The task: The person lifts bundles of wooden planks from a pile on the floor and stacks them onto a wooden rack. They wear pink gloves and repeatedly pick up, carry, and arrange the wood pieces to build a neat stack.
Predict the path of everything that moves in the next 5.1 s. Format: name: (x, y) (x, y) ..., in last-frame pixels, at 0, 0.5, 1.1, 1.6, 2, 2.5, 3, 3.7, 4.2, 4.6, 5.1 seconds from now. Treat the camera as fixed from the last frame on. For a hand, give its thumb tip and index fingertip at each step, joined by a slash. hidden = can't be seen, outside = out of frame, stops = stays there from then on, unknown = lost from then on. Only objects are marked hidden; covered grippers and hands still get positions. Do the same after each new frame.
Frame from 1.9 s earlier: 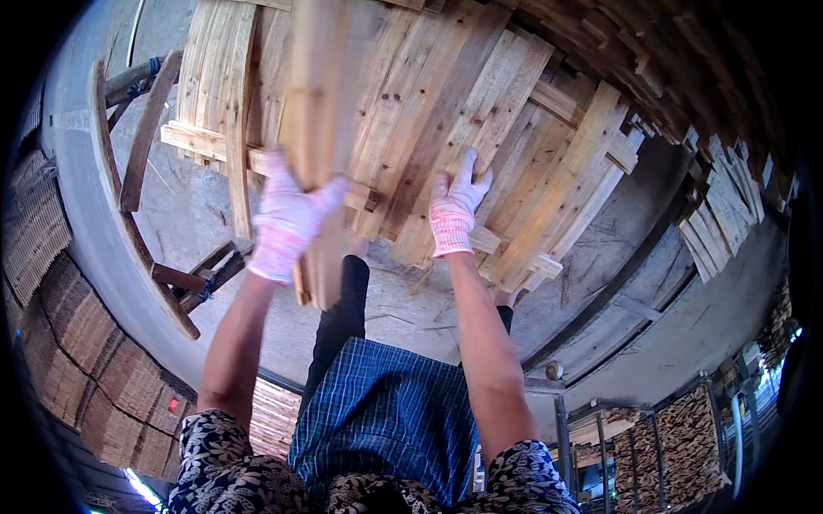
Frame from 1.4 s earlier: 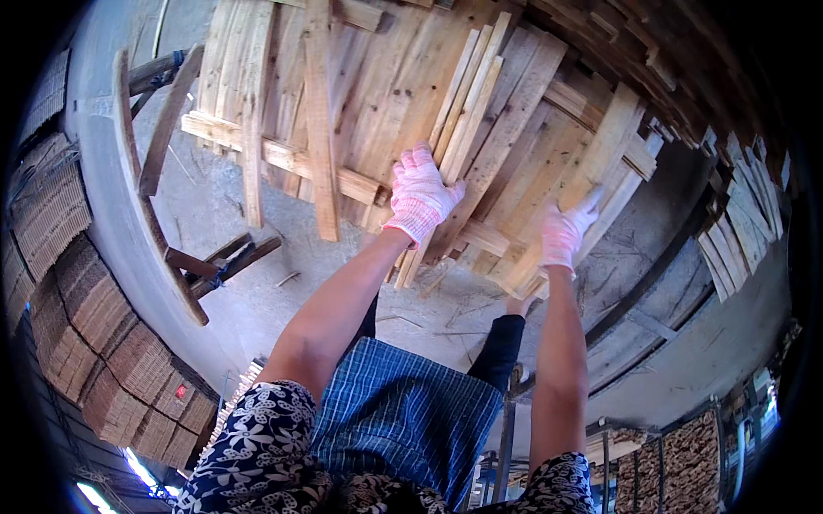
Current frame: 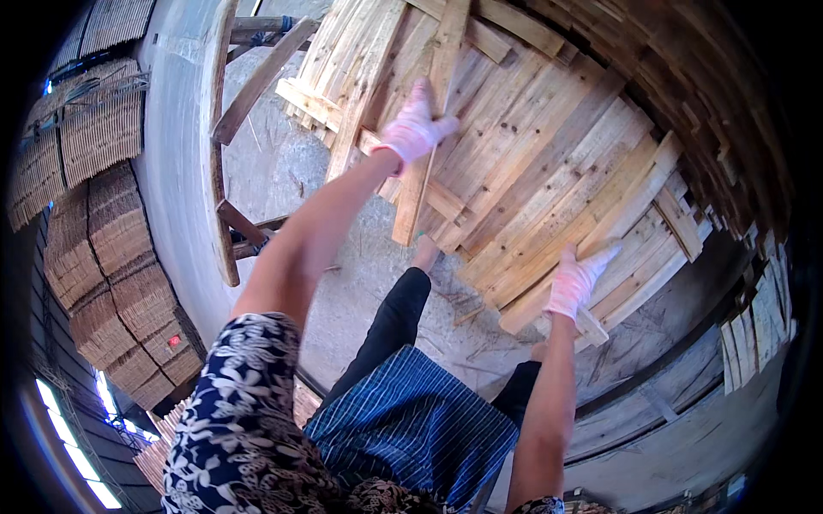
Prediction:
single wooden plank: (604, 231) (625, 277) (591, 268) stops
pair of wooden planks: (435, 109) (344, 97) (361, 102) (334, 135) (360, 113) stops
long wooden spacer slats: (482, 26) (482, 26) outside (440, 1) outside (437, 9) (438, 6) (440, 5) (438, 5) (412, 11) (422, 10)
left hand: (446, 119)/(417, 83) (366, 110)/(339, 84) (370, 140)/(357, 113) (361, 151)/(338, 136) (387, 132)/(354, 123) stops
right hand: (575, 248)/(623, 246) (628, 268)/(657, 269) (477, 57)/(472, 18) (488, 49)/(488, 31) (500, 18)/outside (473, 34)/(490, 14) (482, 48)/(484, 13) (490, 55)/(477, 6) (491, 45)/(479, 15) (454, 44)/(451, 16) (430, 31)/(431, 29)

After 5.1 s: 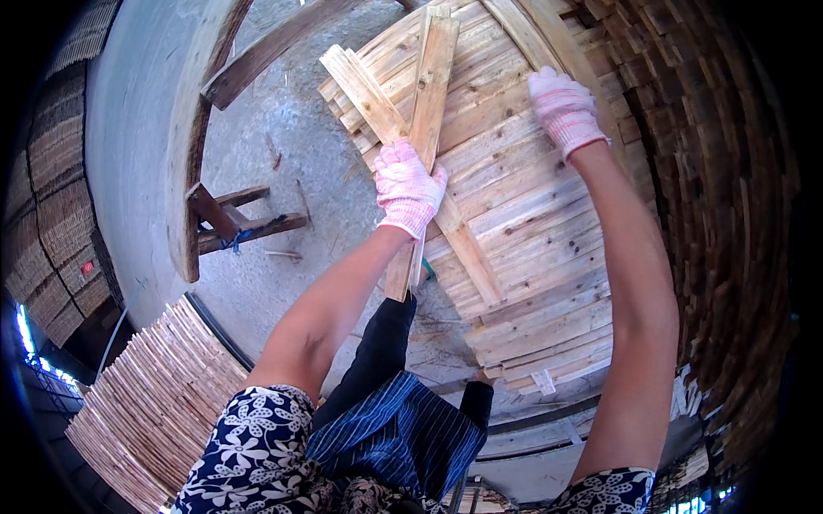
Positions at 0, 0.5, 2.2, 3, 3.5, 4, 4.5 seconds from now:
pair of wooden planks: (422, 148) (423, 143) (409, 180) (589, 340) (586, 330) (592, 334) (592, 334)
long wooden spacer slats: (547, 58) (530, 45) (629, 172) stops
pale wooden plank: hidden hidden (578, 389) (598, 353) (592, 349) (593, 353) (593, 346)
left hand: (437, 171)/(397, 143) (441, 175)/(402, 146) (425, 168)/(388, 147) (546, 356)/(556, 328) (539, 346)/(548, 312) (534, 340)/(545, 312) (542, 344)/(553, 314)
right hand: (544, 89)/(541, 83) (517, 73)/(550, 56) (557, 384)/(581, 382) (579, 333)/(609, 344) (577, 327)/(602, 339) (591, 336)/(608, 343) (599, 359)/(607, 349)

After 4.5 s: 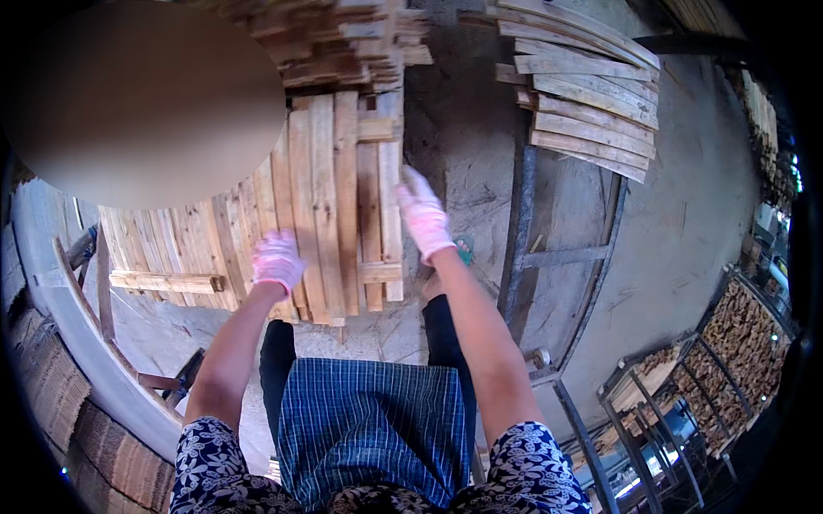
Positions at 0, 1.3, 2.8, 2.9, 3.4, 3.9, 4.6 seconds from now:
armful of wooden planks: (592, 116) (593, 149) (518, 252) (511, 283) (441, 326) (175, 307) (134, 252)
left hand: (316, 257)/(292, 231) (580, 128)/(554, 99) (500, 288)/(469, 259) (478, 315)/(448, 281) (413, 390)/(388, 334) (212, 408)/(196, 356) (172, 314)/(154, 303)
right hand: (403, 190)/(416, 169) (576, 170)/(559, 167) (512, 308)/(488, 295) (500, 336)/(477, 317) (478, 369)/(453, 342) (242, 344)/(258, 320) (259, 346)/(289, 306)

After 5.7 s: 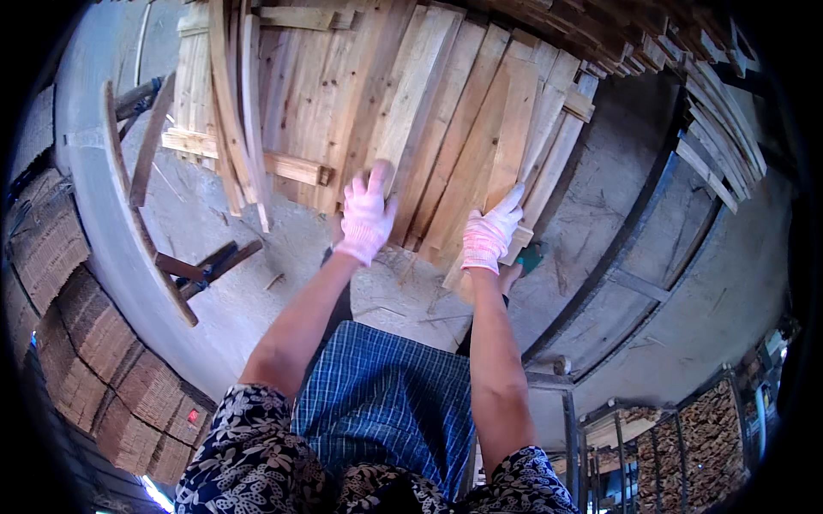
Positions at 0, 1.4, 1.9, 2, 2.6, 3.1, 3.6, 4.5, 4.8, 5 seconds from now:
wide orange-toned plank: (505, 167) (525, 174) stops
single wooden plank: hidden hidden (568, 208) (570, 194) (553, 194) (555, 190) (553, 193) (549, 187) stops
pair of pale wooden slats: hidden (230, 110) (299, 120) (357, 126) (390, 177) (406, 253) (400, 260) (442, 291) (512, 261) (627, 276)
left hand: (391, 201)/(377, 165) (269, 117)/(234, 95) (322, 179)/(290, 145) (366, 186)/(335, 149) (395, 196)/(373, 177) (413, 251)/(425, 246) (399, 252)/(411, 249) (430, 282)/(441, 277) (501, 314)/(493, 285) (490, 307)/(475, 276)
right hand: (476, 209)/(522, 188) (425, 146)/(464, 119) (539, 224)/(579, 208) (550, 206)/(583, 189) (585, 113)/(618, 116) (588, 106)/(615, 107) (572, 146)/(601, 134) (485, 283)/(493, 250) (493, 331)/(519, 286) (574, 275)/(596, 255)

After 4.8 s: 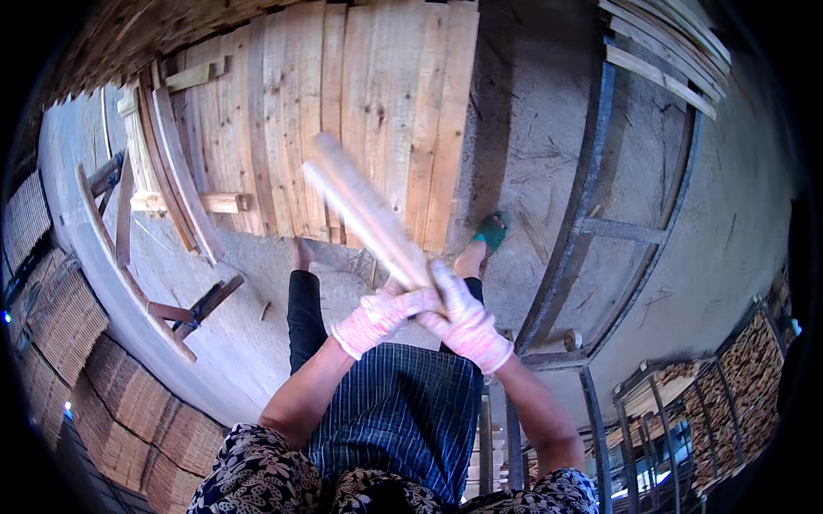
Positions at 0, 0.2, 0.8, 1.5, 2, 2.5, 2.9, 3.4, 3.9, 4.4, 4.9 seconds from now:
armful of wooden planks: (170, 167) (170, 167) (170, 167) (175, 150) (183, 143) (177, 193) stops
pair of pale wooden slats: (379, 231) (522, 214) (545, 167) (393, 32) (398, 30) (382, 37) (397, 21) (409, 26) stops
bunch of narrow wooden slats: hidden hidden hidden hidden (129, 177) (98, 190) (219, 272) (257, 270) (236, 239) (285, 233) (368, 254)
left hand: (423, 295)/(421, 266) (409, 290)/(400, 261) (363, 312)/(363, 294) (216, 181)/(205, 180) (171, 173)/(156, 165) (209, 219)/(201, 199) (336, 292)/(336, 279) (354, 273)/(366, 262) (280, 229)/(289, 219) (277, 217)/(284, 217) (355, 292)/(353, 279)
right hand: (422, 316)/(437, 261) (504, 234)/(536, 205) (505, 163)/(534, 132) (397, 41)/(362, 23) (385, 46)/(360, 23) (372, 42)/(351, 29) (369, 39)/(339, 24) (339, 101)/(311, 85) (376, 233)/(346, 220) (359, 233)/(335, 221) (425, 281)/(443, 248)

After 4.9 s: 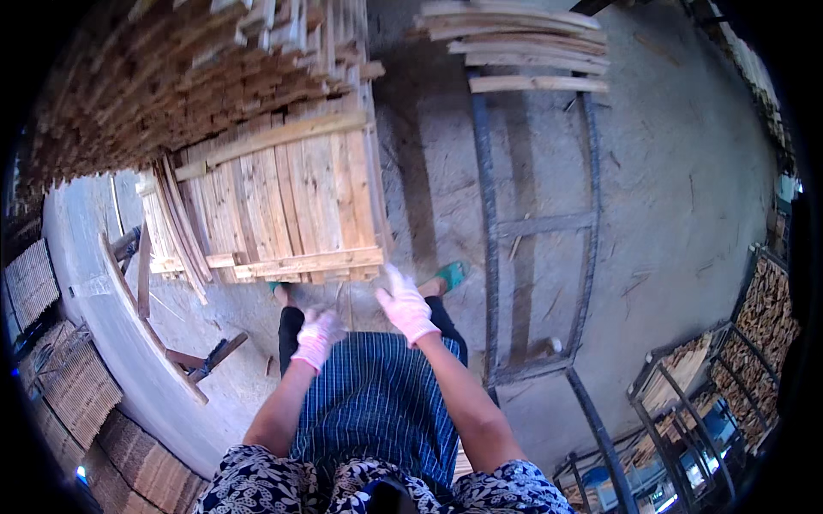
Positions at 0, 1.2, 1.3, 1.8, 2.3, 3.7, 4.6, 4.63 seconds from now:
large bundle of wooden planks: (527, 45) (515, 43) (505, 48) (496, 71) (508, 107) (464, 268) (403, 187) (402, 190)
left hand: (331, 314)/(330, 306) (485, 5)/(479, 1) outside (508, 40)/(482, 38) (517, 50)/(512, 71) (402, 245)/(440, 246) (369, 207)/(346, 203) (363, 209)/(345, 209)
right hand: (379, 291)/(389, 265) (514, 134)/(504, 136) (514, 120)/(503, 117) (523, 97)/(506, 91) (564, 113)/(546, 114) (537, 223)/(510, 221) (411, 197)/(456, 176) (414, 199)/(456, 179)

